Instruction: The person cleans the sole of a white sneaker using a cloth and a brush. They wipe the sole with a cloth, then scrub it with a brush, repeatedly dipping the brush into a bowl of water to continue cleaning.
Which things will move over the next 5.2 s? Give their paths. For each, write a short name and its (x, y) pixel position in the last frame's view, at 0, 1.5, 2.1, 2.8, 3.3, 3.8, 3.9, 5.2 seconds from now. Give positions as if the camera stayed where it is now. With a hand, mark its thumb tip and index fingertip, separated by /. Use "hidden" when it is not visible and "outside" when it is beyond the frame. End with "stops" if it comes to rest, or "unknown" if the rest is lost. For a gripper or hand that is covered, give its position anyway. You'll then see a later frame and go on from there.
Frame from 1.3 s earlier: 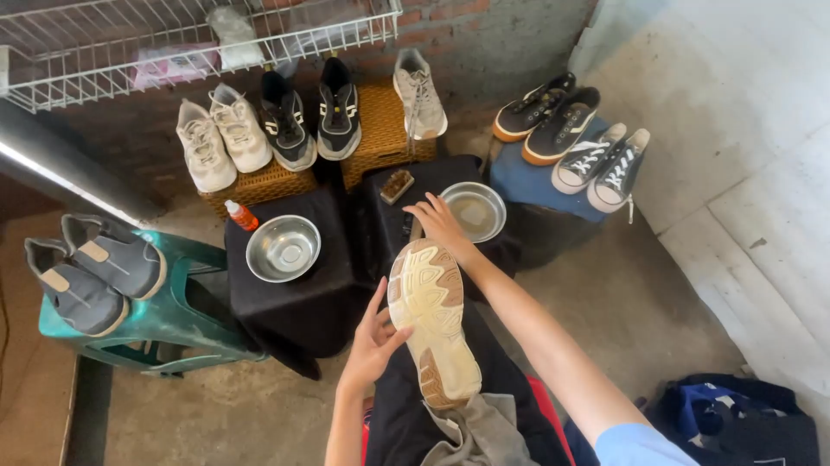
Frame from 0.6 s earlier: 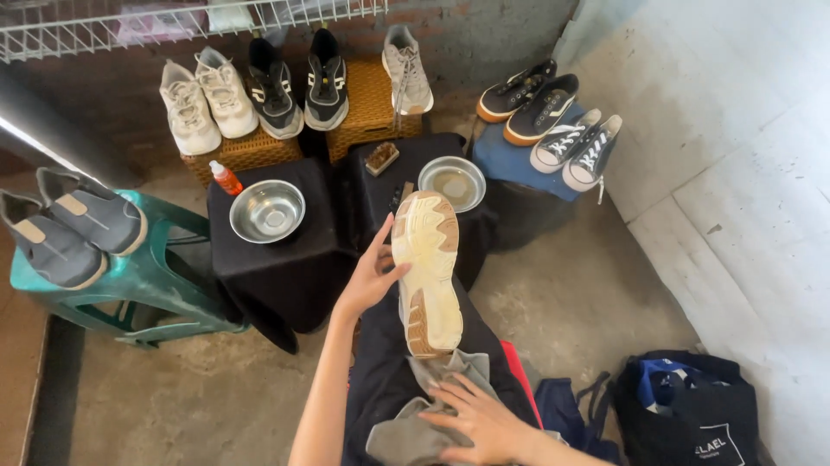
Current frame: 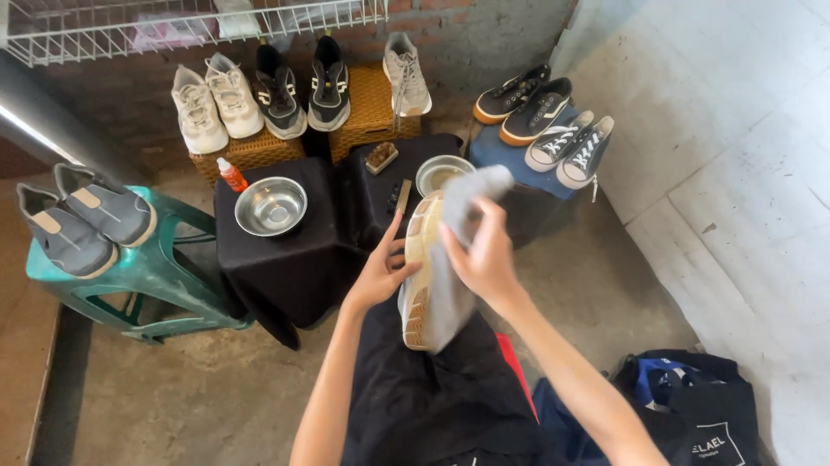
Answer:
white sneaker with cream and brown sole: (420, 269) (433, 266) (434, 258) (436, 264) (432, 270) (444, 268) (439, 269) (430, 266)
gray cloth: (458, 250) (437, 231) (453, 304) (473, 269) (455, 247) (480, 257) (473, 258) (468, 271)
left hand: (421, 266)/(397, 210) (406, 201)/(410, 191) (423, 210)/(423, 177) (433, 234)/(420, 189) (433, 232)/(418, 188) (452, 238)/(441, 185) (464, 225)/(455, 181) (440, 221)/(431, 185)
right hand: (445, 229)/(478, 200) (400, 236)/(410, 214) (462, 267)/(473, 254) (479, 225)/(484, 226) (430, 193)/(445, 186) (486, 213)/(491, 221) (479, 219)/(484, 225) (459, 246)/(461, 241)

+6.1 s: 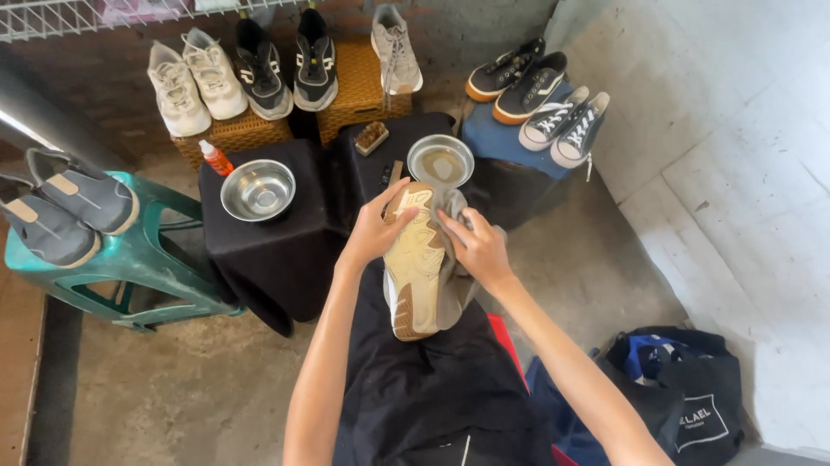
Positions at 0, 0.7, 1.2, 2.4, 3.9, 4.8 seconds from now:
gray cloth: (456, 259) (464, 228) (467, 234) (454, 243) (436, 272) (437, 300)
left hand: (419, 210)/(409, 177) (420, 209)/(409, 175) (422, 211)/(413, 176) (399, 188)/(410, 173) (388, 182)/(406, 168) (400, 194)/(401, 170)
right hand: (447, 226)/(441, 218) (440, 221)/(438, 213) (470, 220)/(464, 217) (446, 213)/(445, 193) (421, 250)/(421, 231) (402, 300)/(389, 291)

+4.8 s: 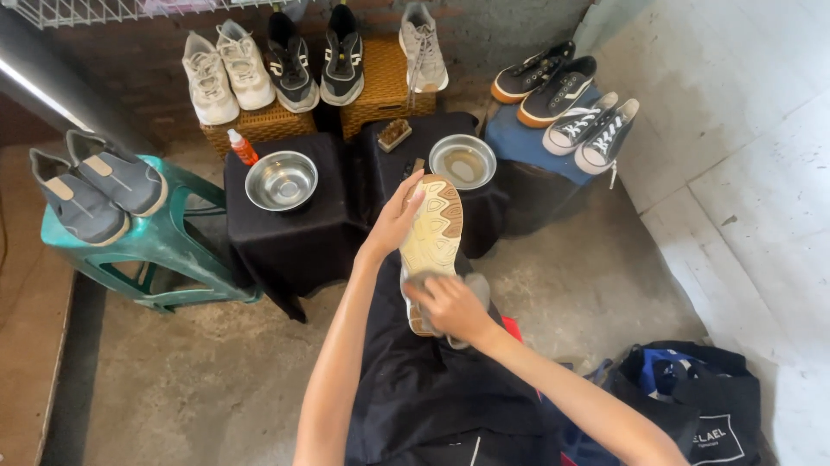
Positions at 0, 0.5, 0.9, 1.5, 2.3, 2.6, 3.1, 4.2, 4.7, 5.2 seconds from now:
gray cloth: (454, 300) (450, 274) (457, 293) (458, 306) (450, 295) (457, 297) (457, 311) (462, 310) (449, 281) (476, 310)
right hand: (419, 298)/(406, 288) (444, 255)/(441, 233) (438, 263)/(434, 242) (444, 283)/(438, 265) (441, 267)/(429, 253) (449, 267)/(435, 249) (453, 284)/(443, 265) (469, 289)/(451, 271) (441, 281)/(425, 259) (463, 296)/(445, 271)

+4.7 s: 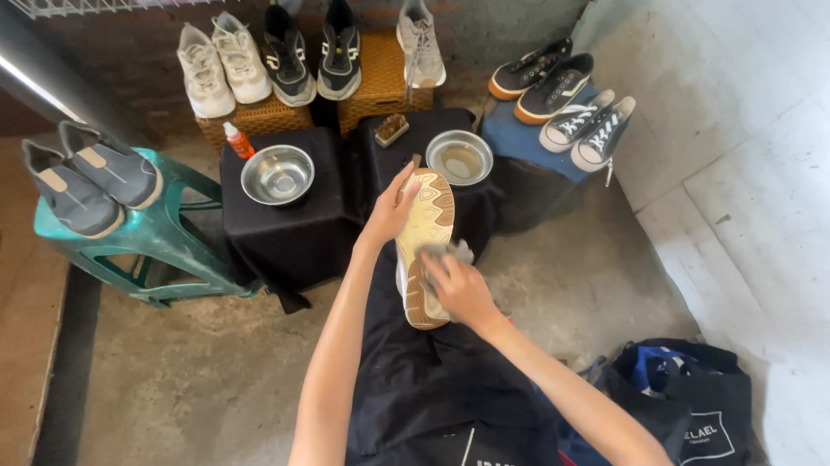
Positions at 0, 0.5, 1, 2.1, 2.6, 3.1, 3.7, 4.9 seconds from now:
white sneaker with cream and brown sole: (423, 249) (424, 246) (425, 245) (411, 229) (406, 218) (407, 213) (410, 214) (416, 220)
gray cloth: (444, 276) (469, 305) (464, 334) (446, 347) stops
wooden brush with black bristles: (414, 162) (414, 162) (414, 162) (411, 165) (455, 146) (457, 137) (465, 137) (432, 197)
left hand: (419, 184)/(412, 163) (416, 181)/(411, 160) (412, 182)/(411, 162) (393, 206)/(382, 184) (402, 205)/(384, 172) (405, 206)/(392, 173) (402, 205)/(391, 172) (416, 227)/(399, 165)
right hand: (435, 276)/(419, 253) (456, 290)/(440, 266) (461, 354)/(430, 331) (406, 184)/(407, 152) (437, 157)/(456, 125) (442, 139)/(468, 111) (445, 141)/(477, 112) (417, 221)/(429, 173)

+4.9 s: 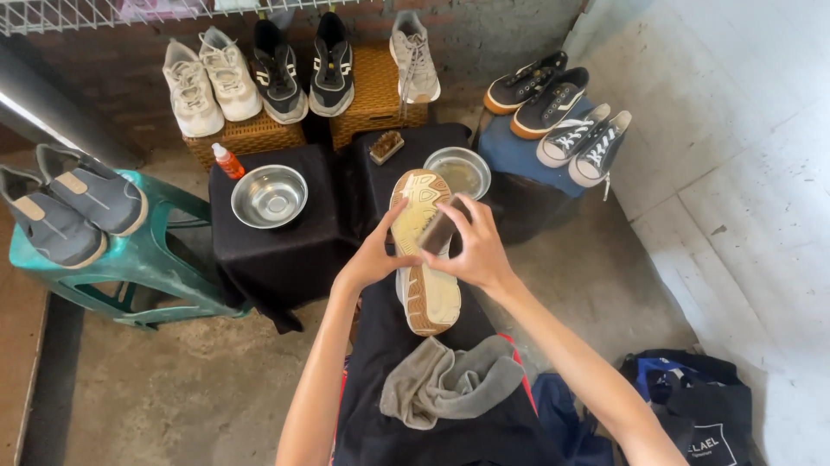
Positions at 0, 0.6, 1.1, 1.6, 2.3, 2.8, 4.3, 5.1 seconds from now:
wooden brush with black bristles: (440, 228) (439, 233) (454, 266) (437, 232) (441, 235) (444, 253) (453, 269) (444, 235)
left hand: (425, 261)/(406, 195) (426, 266)/(414, 198) (426, 270)/(412, 200) (430, 272)/(419, 204) (429, 272)/(421, 204) (429, 271)/(418, 204) (432, 276)/(421, 204) (433, 275)/(425, 203)
right hand: (424, 253)/(439, 205) (417, 249)/(436, 208) (444, 290)/(441, 249) (432, 257)/(422, 215) (446, 261)/(420, 223) (453, 275)/(422, 247) (458, 296)/(438, 262) (432, 266)/(423, 217)

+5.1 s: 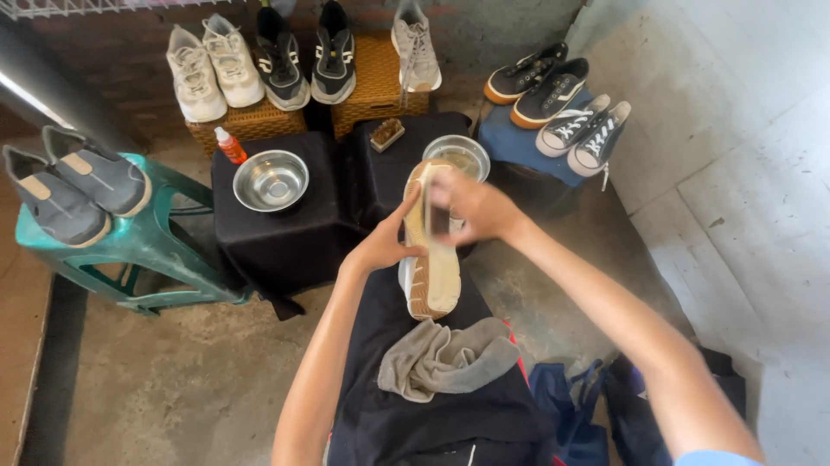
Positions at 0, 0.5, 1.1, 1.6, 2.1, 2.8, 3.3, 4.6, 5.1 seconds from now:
wooden brush with black bristles: (438, 211) (435, 214) (453, 165) (432, 212) (433, 212) (441, 216) (444, 235) (444, 219) (453, 237)
right hand: (427, 244)/(417, 194) (422, 245)/(422, 189) (429, 192)/(454, 137) (406, 235)/(435, 187) (416, 242)/(425, 184) (446, 247)/(421, 212) (454, 267)/(426, 240) (450, 248)/(425, 212) (465, 265)/(433, 245)

